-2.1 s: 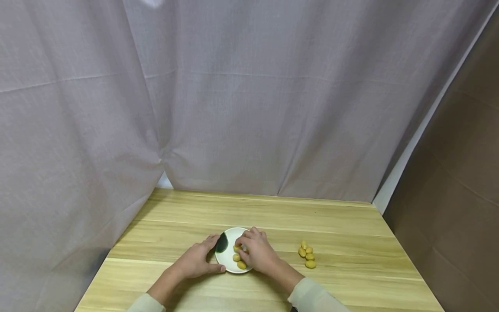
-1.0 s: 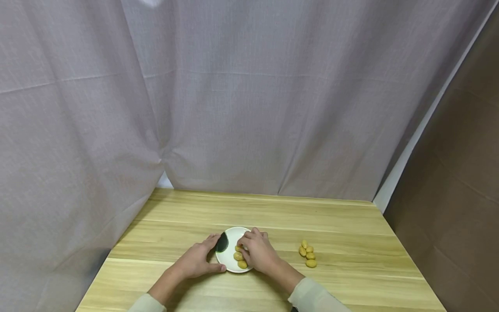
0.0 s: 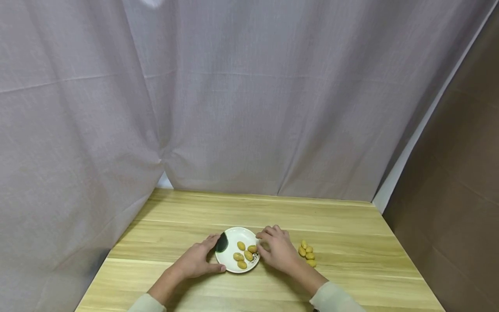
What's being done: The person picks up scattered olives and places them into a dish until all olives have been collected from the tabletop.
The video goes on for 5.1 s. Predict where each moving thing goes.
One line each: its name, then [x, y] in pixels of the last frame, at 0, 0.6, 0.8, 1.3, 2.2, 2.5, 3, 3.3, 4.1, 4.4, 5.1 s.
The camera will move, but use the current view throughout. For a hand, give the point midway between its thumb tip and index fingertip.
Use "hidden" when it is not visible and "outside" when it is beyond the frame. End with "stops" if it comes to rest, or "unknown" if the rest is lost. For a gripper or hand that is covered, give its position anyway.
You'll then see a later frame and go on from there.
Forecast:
yellow olive: [302, 251] hidden hidden hidden [300, 250] [300, 250] [297, 249] [294, 248] [277, 245] [270, 243] [260, 242]
right hand: [265, 241] [281, 242] [285, 243] [296, 246] [307, 252] [307, 252] [303, 250] [299, 248] [283, 245] [277, 244] [268, 241]

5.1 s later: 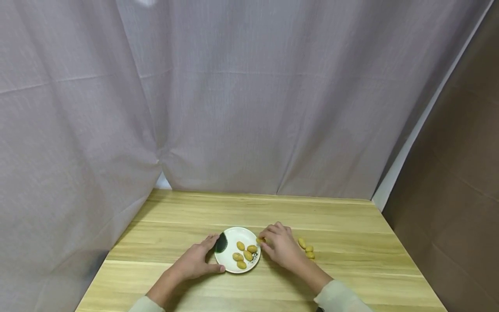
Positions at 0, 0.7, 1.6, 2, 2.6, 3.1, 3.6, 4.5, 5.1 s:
yellow olive: [260, 241] [255, 240] [250, 243] stops
right hand: [267, 240] [263, 240] [259, 240] [259, 240] [259, 240] [260, 241] [262, 240] [281, 237] [294, 238]

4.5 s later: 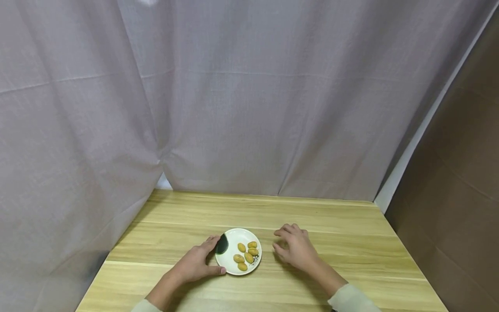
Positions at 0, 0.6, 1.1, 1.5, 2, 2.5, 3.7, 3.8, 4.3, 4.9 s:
yellow olive: [304, 245] [304, 245] [304, 245] [303, 244] [302, 244] [299, 245] [288, 243] [287, 243] [281, 243] [277, 244]
right hand: [282, 239] [295, 240] [304, 243] [309, 243] [309, 244] [307, 244] [296, 242] [295, 242] [290, 242] [284, 244]

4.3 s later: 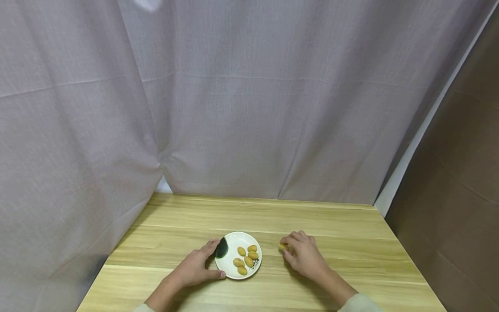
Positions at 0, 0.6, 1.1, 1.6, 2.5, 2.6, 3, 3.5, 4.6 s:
yellow olive: [281, 247] [277, 248] [271, 249] [266, 250] [259, 248] [258, 248] [254, 246] [250, 244] [242, 244]
right hand: [290, 246] [284, 248] [279, 248] [275, 248] [268, 247] [267, 246] [263, 245] [259, 244] [251, 243]

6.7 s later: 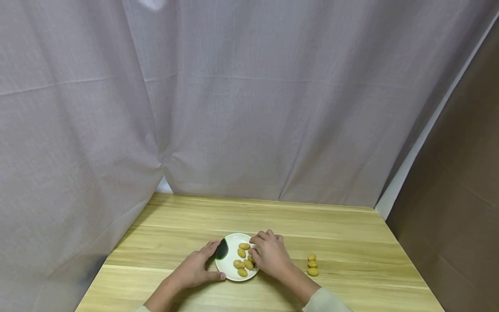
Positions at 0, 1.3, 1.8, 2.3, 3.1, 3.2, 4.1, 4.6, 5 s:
right hand: [259, 245] [285, 246] [295, 247] [304, 250] [316, 256] stops

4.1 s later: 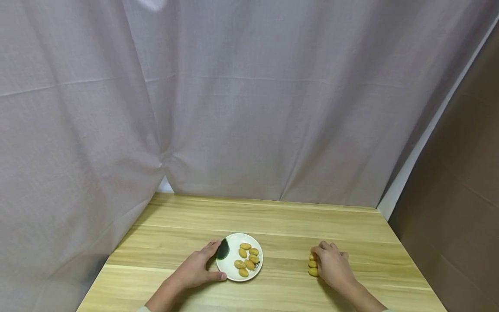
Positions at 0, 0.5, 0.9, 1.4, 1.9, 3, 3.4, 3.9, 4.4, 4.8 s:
yellow olive: [313, 257] [312, 256] [311, 256] [308, 252] [298, 249] [277, 246] [271, 247] [266, 248] [261, 247] [257, 249]
right hand: [320, 254] [321, 256] [320, 256] [316, 252] [305, 249] [285, 246] [278, 246] [273, 247] [268, 247] [266, 248]

